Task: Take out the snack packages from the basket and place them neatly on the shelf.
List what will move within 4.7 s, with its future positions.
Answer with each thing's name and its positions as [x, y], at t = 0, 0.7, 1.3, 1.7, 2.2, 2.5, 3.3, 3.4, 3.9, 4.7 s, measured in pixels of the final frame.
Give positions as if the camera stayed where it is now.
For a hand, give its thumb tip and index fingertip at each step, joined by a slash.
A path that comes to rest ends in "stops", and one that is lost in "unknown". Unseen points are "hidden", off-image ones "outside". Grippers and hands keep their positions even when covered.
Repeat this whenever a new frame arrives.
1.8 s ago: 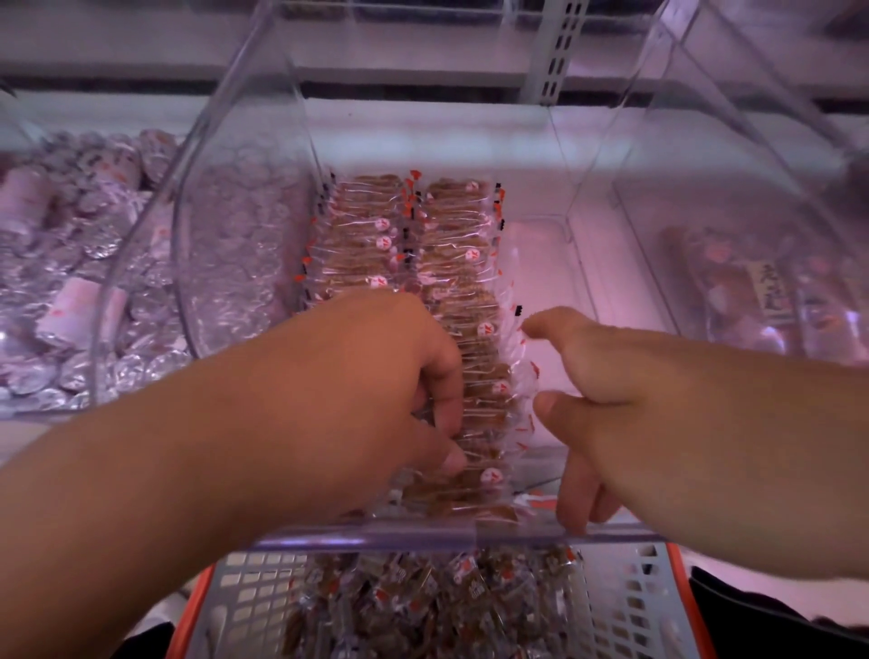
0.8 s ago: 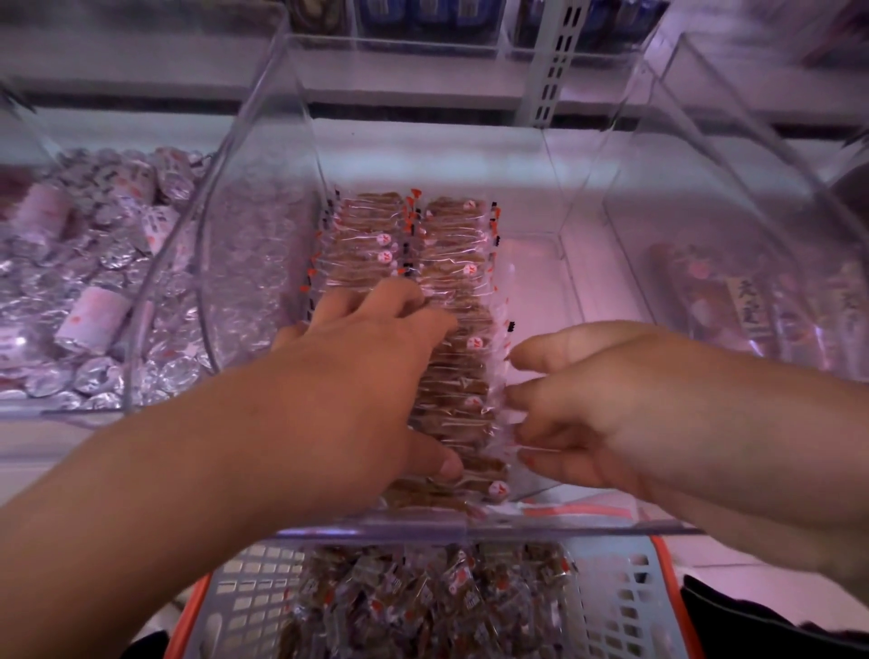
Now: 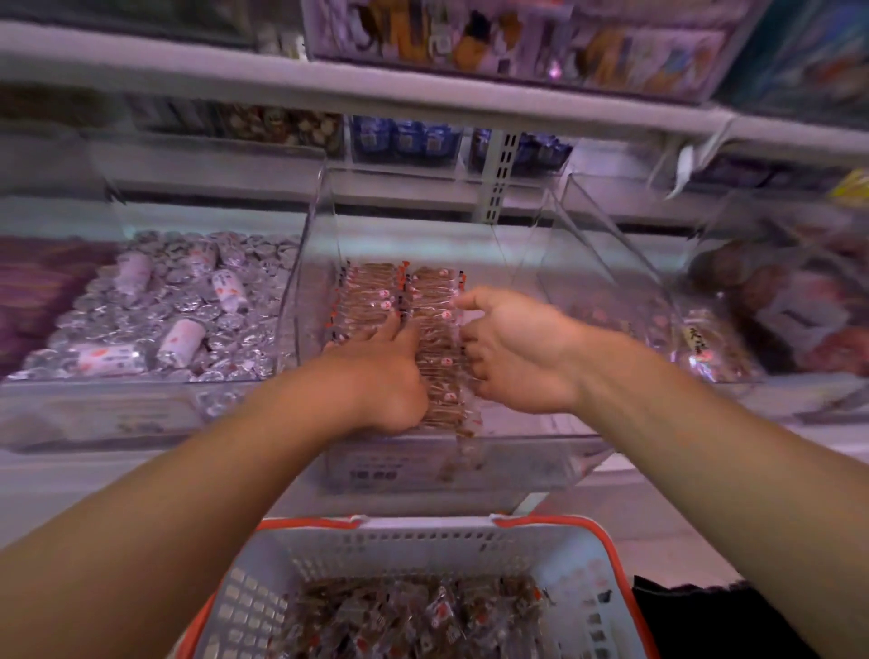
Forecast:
bunch of clear-wrapped brown snack packets: hidden hidden hidden hidden hidden hidden outside outside [516, 658] [494, 626]
left hand: [421, 377]/[421, 312] [425, 354]/[413, 345] outside outside outside outside outside [476, 656]/outside [527, 603]/outside outside
right hand: [451, 306]/[423, 336] [451, 260]/[436, 275] outside/[477, 641] outside outside outside outside/[486, 637] outside/[498, 618] outside/[531, 556] outside/[463, 500]

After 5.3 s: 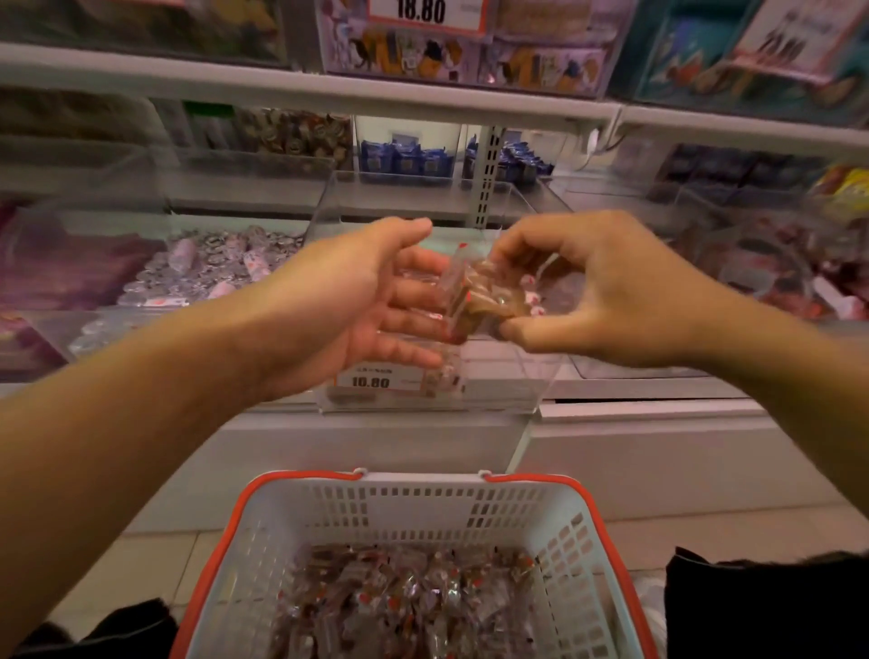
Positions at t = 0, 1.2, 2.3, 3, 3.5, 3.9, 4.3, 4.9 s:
bunch of clear-wrapped brown snack packets: [489, 296] [468, 272] stops
bunch of clear-wrapped brown snack packets: hidden hidden hidden hidden [433, 640] [441, 616] [432, 614] [433, 610]
left hand: [435, 235]/[466, 278] [421, 300]/[410, 318] outside outside [385, 640]/[389, 636] [416, 599]/[422, 598] [407, 575]/[424, 582] [418, 565]/[449, 583]
right hand: [500, 333]/[486, 285] [485, 247]/[472, 234] outside/[455, 600] outside/[446, 644] [453, 610]/[468, 597] [452, 588]/[439, 591] [434, 604]/[433, 596] [433, 581]/[431, 580]

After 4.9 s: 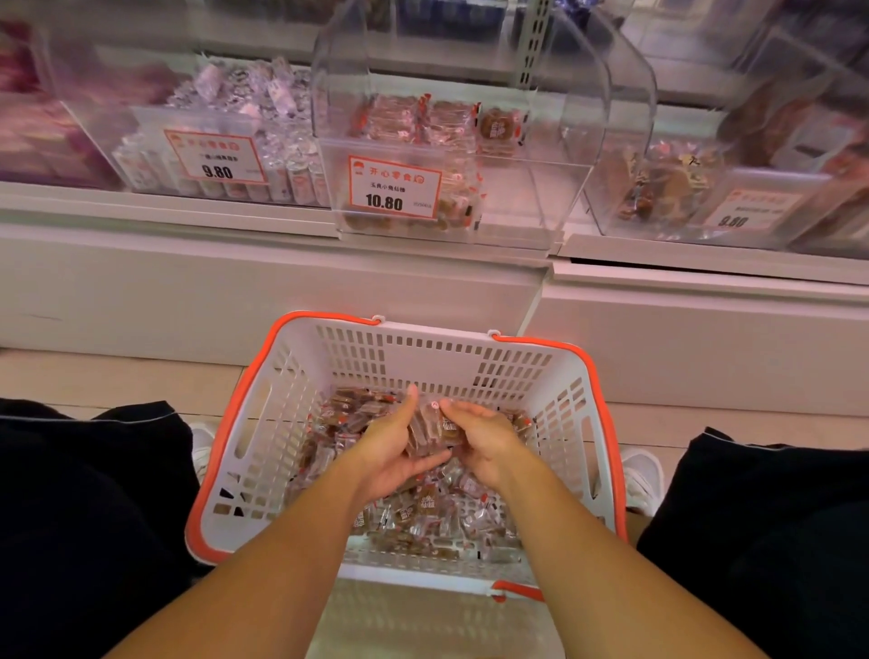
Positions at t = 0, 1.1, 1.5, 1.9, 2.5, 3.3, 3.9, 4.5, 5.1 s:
bunch of clear-wrapped brown snack packets: [432, 428] [437, 361] [461, 176] [502, 111] [497, 150] [495, 127] [492, 132] [502, 150] [502, 150]
left hand: [422, 391]/[448, 410] [455, 417]/[460, 395] [445, 246]/[460, 136] [441, 101]/[429, 133] [433, 104]/[402, 149] [433, 104]/[400, 149] [432, 104]/[401, 150] [432, 96]/[410, 121] [366, 514]/[346, 483]
right hand: [434, 406]/[433, 409] [458, 378]/[423, 332] [465, 226]/[449, 179] [520, 132]/[529, 108] [512, 169]/[504, 164] [511, 143]/[512, 126] [513, 148]/[499, 113] [499, 77]/[489, 72] [429, 530]/[471, 458]

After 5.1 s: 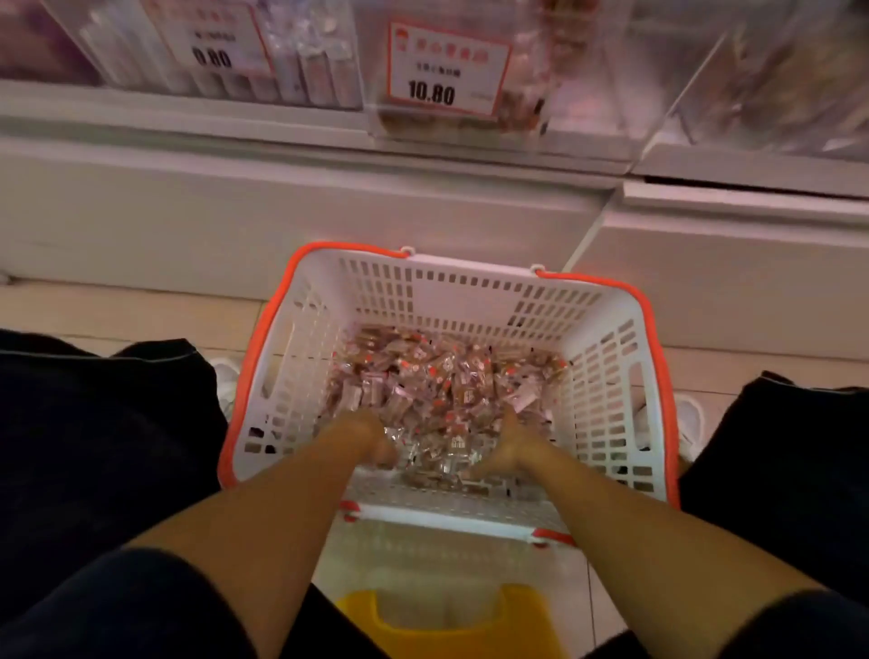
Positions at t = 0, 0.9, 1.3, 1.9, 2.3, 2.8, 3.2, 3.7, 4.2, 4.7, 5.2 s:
bunch of clear-wrapped brown snack packets: hidden hidden hidden hidden [476, 417] [502, 290] [476, 206] [499, 132] [534, 64] outside [579, 53]
left hand: [397, 456]/[376, 424] [459, 443]/[441, 443] [453, 435]/[456, 441] [415, 404]/[412, 401] [456, 409]/[460, 413] [497, 265]/[531, 283] [502, 155]/[515, 211] [513, 32]/[539, 130] outside/[527, 46] outside outside
right hand: [461, 473]/[502, 402] [458, 453]/[471, 445] [460, 441]/[471, 441] [458, 443]/[473, 438] [470, 399]/[476, 407] [503, 307]/[512, 263] [467, 237]/[478, 134] [499, 162]/[504, 58] [504, 110]/outside outside [600, 75]/[592, 66]

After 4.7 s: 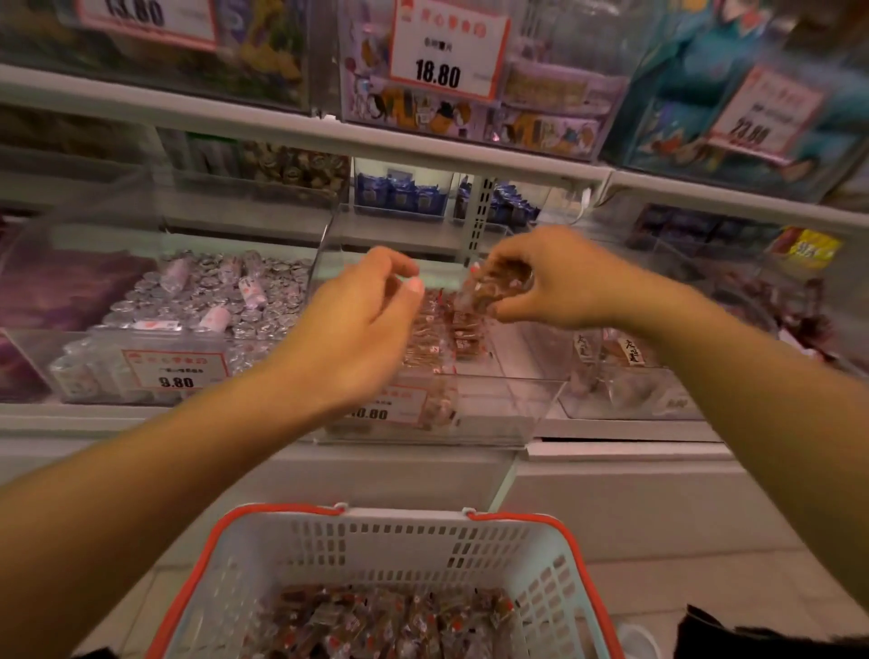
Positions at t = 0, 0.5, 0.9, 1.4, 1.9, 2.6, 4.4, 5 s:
bunch of clear-wrapped brown snack packets: [494, 285] [475, 355] [467, 328] [460, 328] [461, 339] [473, 341] stops
left hand: [418, 275]/[425, 273] [391, 340]/[385, 341] [385, 356]/[383, 342] [382, 351]/[386, 336] [386, 343]/[391, 333] [397, 346]/[394, 335] outside outside
right hand: [487, 314]/[496, 297] [493, 372]/[486, 361] [477, 340]/[479, 328] [477, 344]/[462, 323] [466, 340]/[465, 320] [482, 345]/[469, 300] outside outside

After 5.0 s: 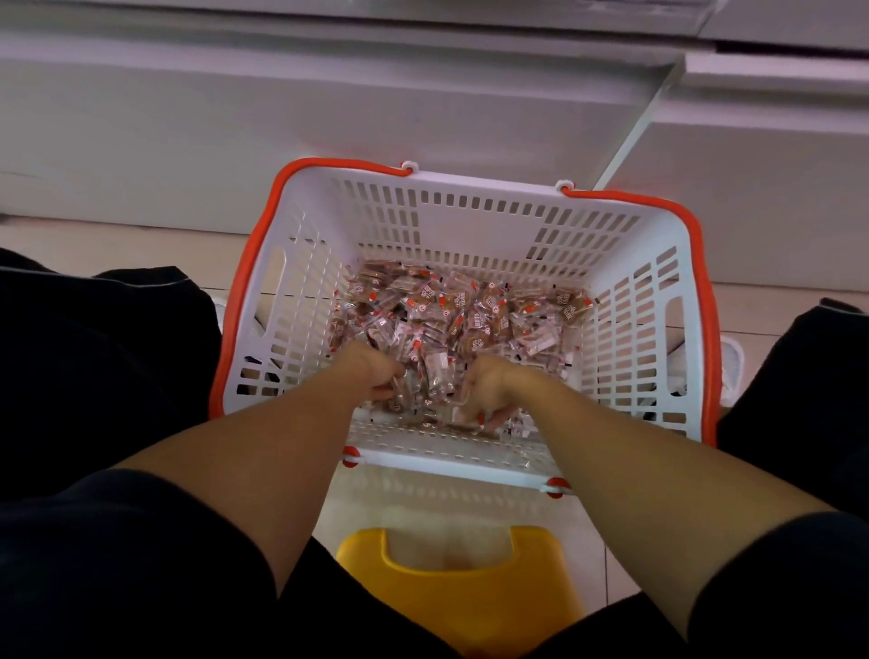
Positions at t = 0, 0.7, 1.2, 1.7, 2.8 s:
bunch of clear-wrapped brown snack packets: hidden [517, 128] outside outside outside
left hand: [405, 371]/[398, 376] [477, 120]/[525, 122] outside outside outside
right hand: [459, 422]/[469, 409] [589, 126]/[541, 117] outside outside outside

